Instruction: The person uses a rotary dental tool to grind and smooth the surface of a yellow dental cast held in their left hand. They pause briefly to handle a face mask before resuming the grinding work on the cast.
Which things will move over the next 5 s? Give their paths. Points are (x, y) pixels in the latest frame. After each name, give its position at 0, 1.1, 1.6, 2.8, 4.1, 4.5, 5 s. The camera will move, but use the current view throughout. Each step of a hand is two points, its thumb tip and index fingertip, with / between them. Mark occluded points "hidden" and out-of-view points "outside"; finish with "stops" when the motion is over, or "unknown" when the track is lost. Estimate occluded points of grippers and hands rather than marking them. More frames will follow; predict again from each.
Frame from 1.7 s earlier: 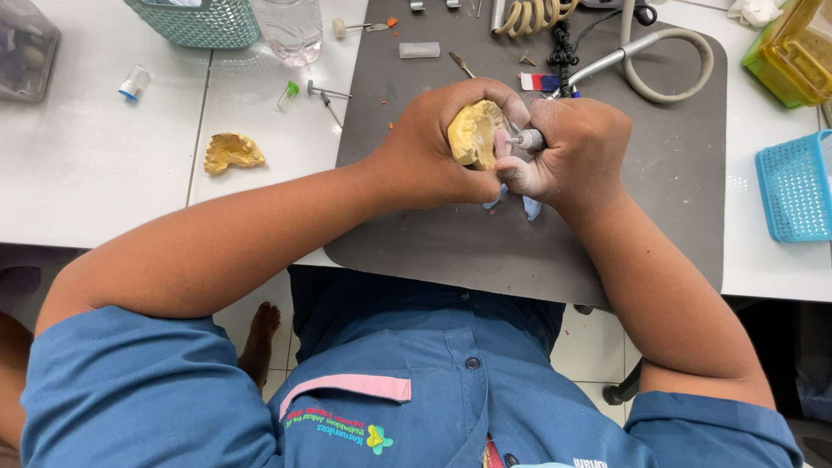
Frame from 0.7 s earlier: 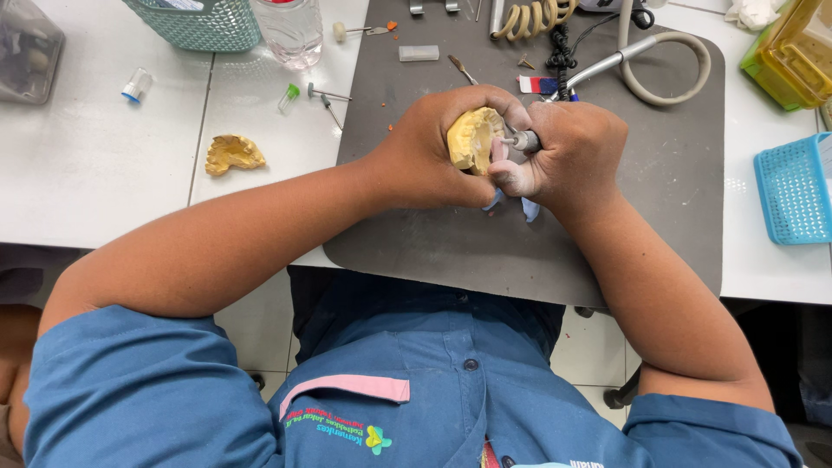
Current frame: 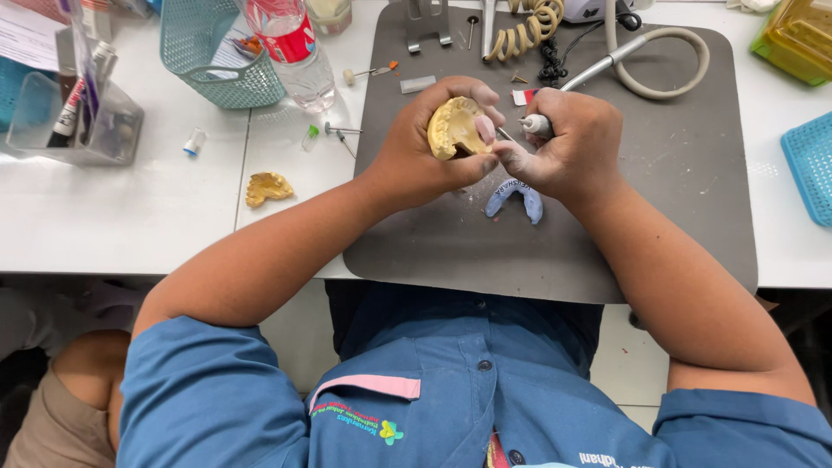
yellow dental cast with pink acrylic patch: (458, 127) (465, 117) (464, 123) (484, 132) (510, 124) (500, 125) (486, 113)
rotary dental handpiece: (538, 125) (523, 172) (515, 191) (557, 140) (578, 99) (559, 110) (545, 158)
left hand: (489, 163)/(492, 102) (464, 142)/(489, 80) (490, 154)/(497, 101) (456, 117)/(505, 78) (498, 163)/(498, 81) (494, 162)/(498, 75) (495, 155)/(486, 71)
right hand: (483, 149)/(538, 136) (483, 145)/(498, 122) (485, 143)/(503, 146) (508, 115)/(520, 93) (539, 118)/(574, 110) (511, 137)/(562, 119) (513, 167)/(511, 84)

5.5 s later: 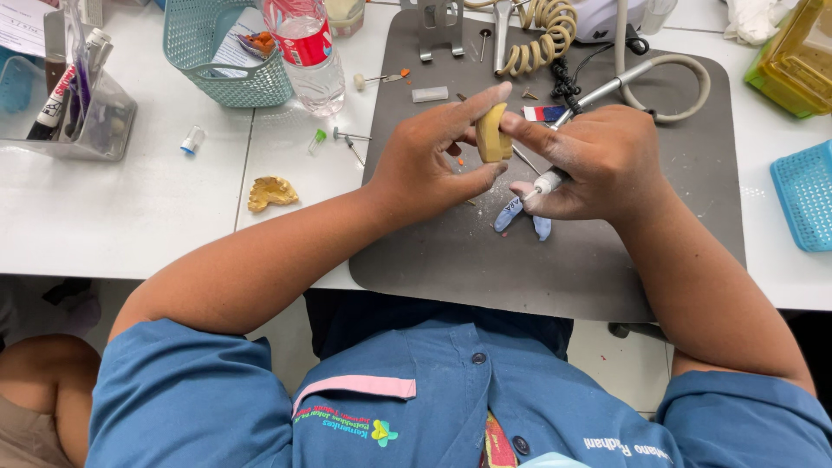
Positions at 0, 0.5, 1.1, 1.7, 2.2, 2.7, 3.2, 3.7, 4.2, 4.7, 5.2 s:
yellow dental cast with pink acrylic patch: (493, 133) (502, 130) (434, 134) (441, 135) (444, 132) (461, 146) (474, 151) (487, 144) (493, 130) (468, 133) (473, 125)
rotary dental handpiece: (549, 182) (587, 142) (595, 138) (587, 138) (581, 145) (564, 156) (540, 182) (541, 194) (537, 187) (529, 193) (551, 157)
left hand: (493, 168)/(504, 83) (489, 164)/(501, 64) (429, 151)/(467, 83) (445, 159)/(452, 111) (447, 151)/(452, 106) (448, 111)/(495, 107) (462, 101)/(497, 152) (450, 89)/(509, 146) (470, 127)/(498, 103) (500, 171)/(501, 113) (504, 167)/(502, 98)
right hand: (513, 182)/(507, 126) (541, 137)/(570, 124) (554, 134)/(578, 115) (551, 135)/(573, 124) (544, 143)/(569, 129) (521, 150)/(547, 129) (492, 182)/(508, 133) (493, 183)/(517, 130) (491, 167)/(520, 133) (493, 172)/(509, 141) (511, 177)/(546, 125)

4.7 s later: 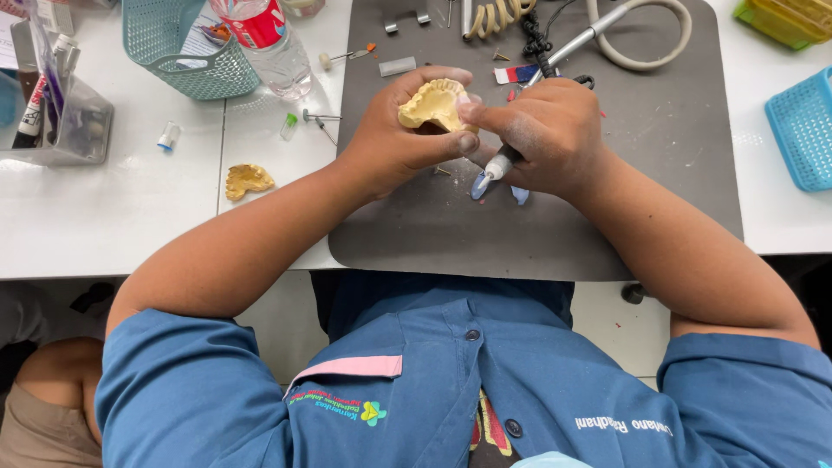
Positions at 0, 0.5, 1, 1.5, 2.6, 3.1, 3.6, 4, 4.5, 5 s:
yellow dental cast with pink acrylic patch: (435, 107) (436, 98) (433, 109) (440, 128) (449, 131) (452, 135) (454, 143) stops
rotary dental handpiece: (501, 164) (519, 124) (545, 61) (579, 74) (530, 121) (526, 134) (519, 143) stops
left hand: (470, 144)/(469, 82) (473, 139)/(462, 66) (470, 146)/(456, 83) (474, 168)/(460, 101) (484, 161)/(464, 106) (484, 174)/(465, 106) (487, 180)/(464, 116) stops
right hand: (463, 146)/(474, 111) (479, 149)/(512, 91) (543, 92)/(535, 74) (582, 68)/(579, 68) (482, 159)/(537, 121) (479, 173)/(535, 134) (479, 172)/(538, 142) stops

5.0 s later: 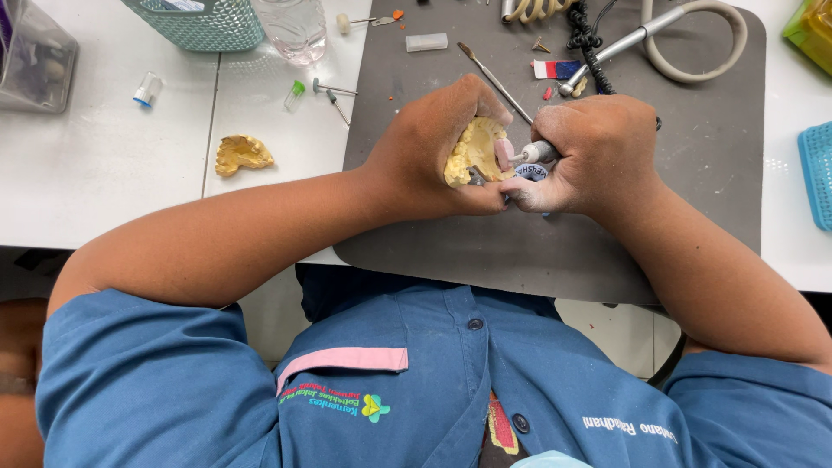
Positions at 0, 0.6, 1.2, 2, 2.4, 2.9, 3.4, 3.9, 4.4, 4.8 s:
right hand: (493, 182)/(555, 153) (494, 186)/(554, 144) (489, 178)/(560, 153) (490, 193)/(555, 155) (488, 195)/(554, 154) (488, 198)/(554, 155) (488, 197)/(555, 154) (485, 189)/(553, 155) (485, 186)/(556, 160) (487, 197)/(557, 156)

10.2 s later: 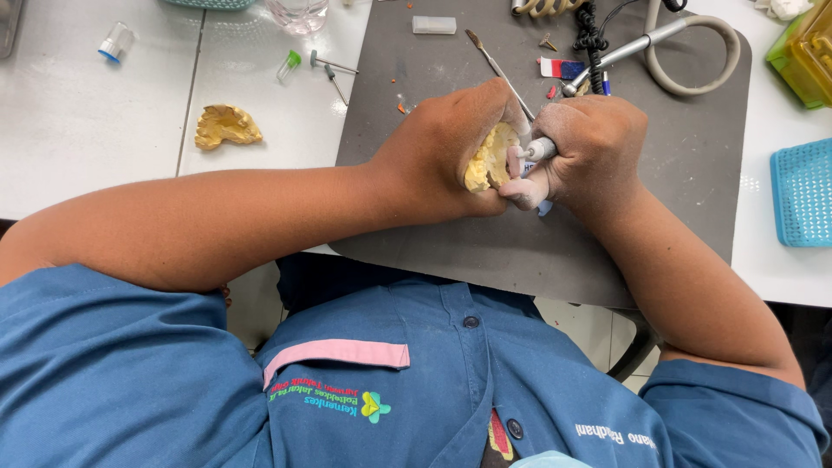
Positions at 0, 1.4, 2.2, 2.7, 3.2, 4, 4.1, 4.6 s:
left hand: (513, 195)/(511, 131) (519, 195)/(509, 121) (520, 191)/(507, 117) (521, 190)/(506, 113) (521, 185)/(506, 115) (519, 193)/(507, 123) stops

